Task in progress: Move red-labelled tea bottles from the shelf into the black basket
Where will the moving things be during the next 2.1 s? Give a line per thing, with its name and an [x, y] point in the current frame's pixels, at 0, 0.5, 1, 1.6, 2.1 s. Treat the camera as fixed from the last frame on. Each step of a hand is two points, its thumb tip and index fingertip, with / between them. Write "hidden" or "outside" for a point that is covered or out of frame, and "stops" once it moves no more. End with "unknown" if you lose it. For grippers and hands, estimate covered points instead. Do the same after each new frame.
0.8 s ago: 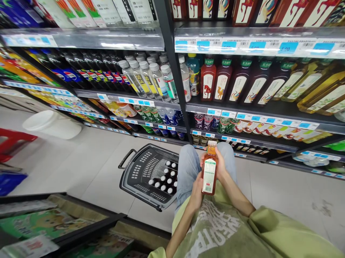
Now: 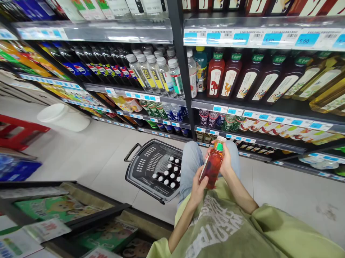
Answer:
left hand: [207, 176]/[207, 165] [207, 176]/[208, 165] [213, 176]/[203, 160] [210, 178]/[208, 163] [199, 174]/[201, 164]
right hand: [222, 142]/[213, 143] [221, 141]/[213, 144] [221, 140]/[215, 142] [221, 143]/[213, 143] [211, 149]/[206, 149]

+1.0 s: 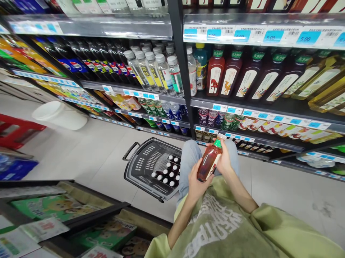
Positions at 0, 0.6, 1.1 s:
red tea bottle with horse label: [210, 160] [211, 163] [207, 168]
left hand: [212, 175]/[202, 159] [209, 177]/[207, 161] [198, 172]/[200, 162]
right hand: [220, 138]/[214, 140] [220, 141]/[213, 142] [210, 147]/[205, 148]

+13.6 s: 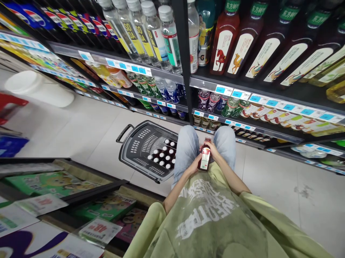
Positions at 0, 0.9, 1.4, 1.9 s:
left hand: [203, 152]/[208, 153] [209, 159]/[206, 154] [201, 157]/[207, 155] [196, 151]/[202, 156]

